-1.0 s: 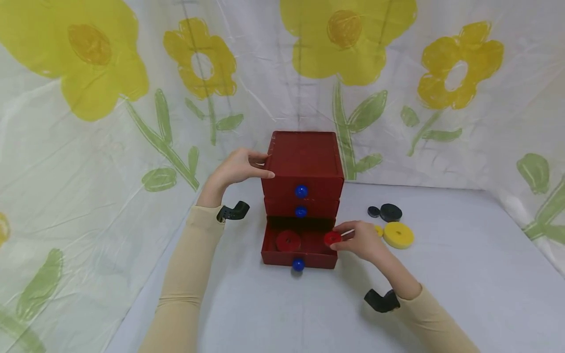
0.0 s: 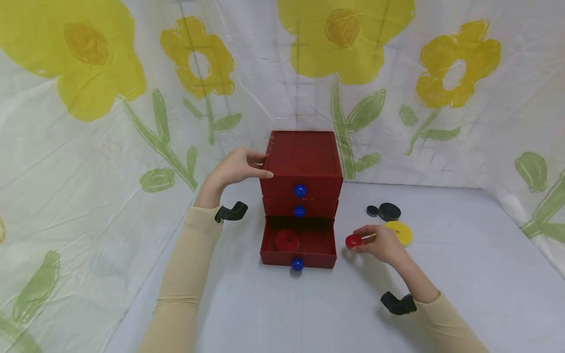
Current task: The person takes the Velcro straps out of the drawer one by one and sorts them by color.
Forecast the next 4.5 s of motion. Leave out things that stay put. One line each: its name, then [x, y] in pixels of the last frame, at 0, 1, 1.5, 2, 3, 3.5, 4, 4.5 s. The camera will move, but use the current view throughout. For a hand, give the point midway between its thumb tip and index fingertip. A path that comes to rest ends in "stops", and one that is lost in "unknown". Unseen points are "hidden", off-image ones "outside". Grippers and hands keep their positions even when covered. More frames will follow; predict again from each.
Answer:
small red Velcro roll: [354, 241] [370, 250] [377, 253] [379, 256] stops
right hand: [350, 242] [367, 252] [373, 256] [375, 258] [377, 257] [371, 246] [351, 239] [331, 233]

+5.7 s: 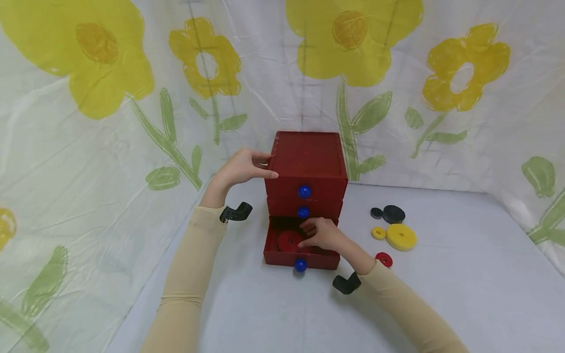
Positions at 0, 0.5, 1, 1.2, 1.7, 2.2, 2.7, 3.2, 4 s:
large red Velcro roll: [290, 241] [290, 241] [290, 241] [290, 241] [290, 241] [292, 240] [300, 238] [311, 236] [331, 233]
right hand: [296, 237] [291, 240] [289, 241] [289, 241] [288, 241] [290, 241] [297, 239] [309, 237] [330, 233]

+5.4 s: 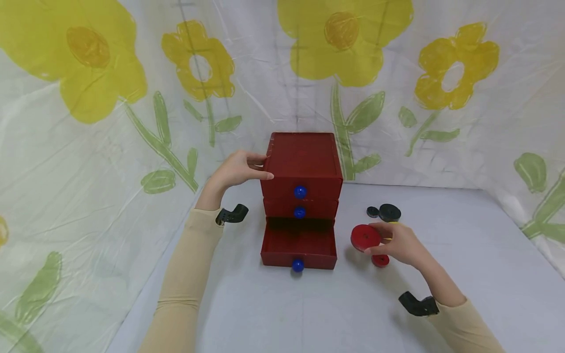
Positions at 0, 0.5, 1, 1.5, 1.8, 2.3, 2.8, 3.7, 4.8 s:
large red Velcro roll: [365, 237] [379, 247] [392, 252] [402, 258] stops
right hand: [363, 238] [378, 247] [391, 253] [401, 260] [406, 261] [404, 261] [405, 261] [404, 252] [346, 250]

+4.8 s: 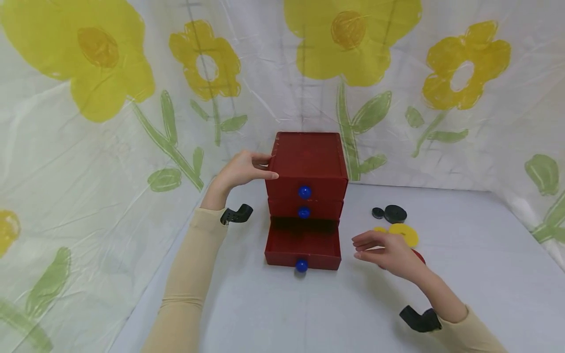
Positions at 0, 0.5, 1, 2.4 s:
right hand: [351, 250] [326, 258] [309, 268] [299, 262]

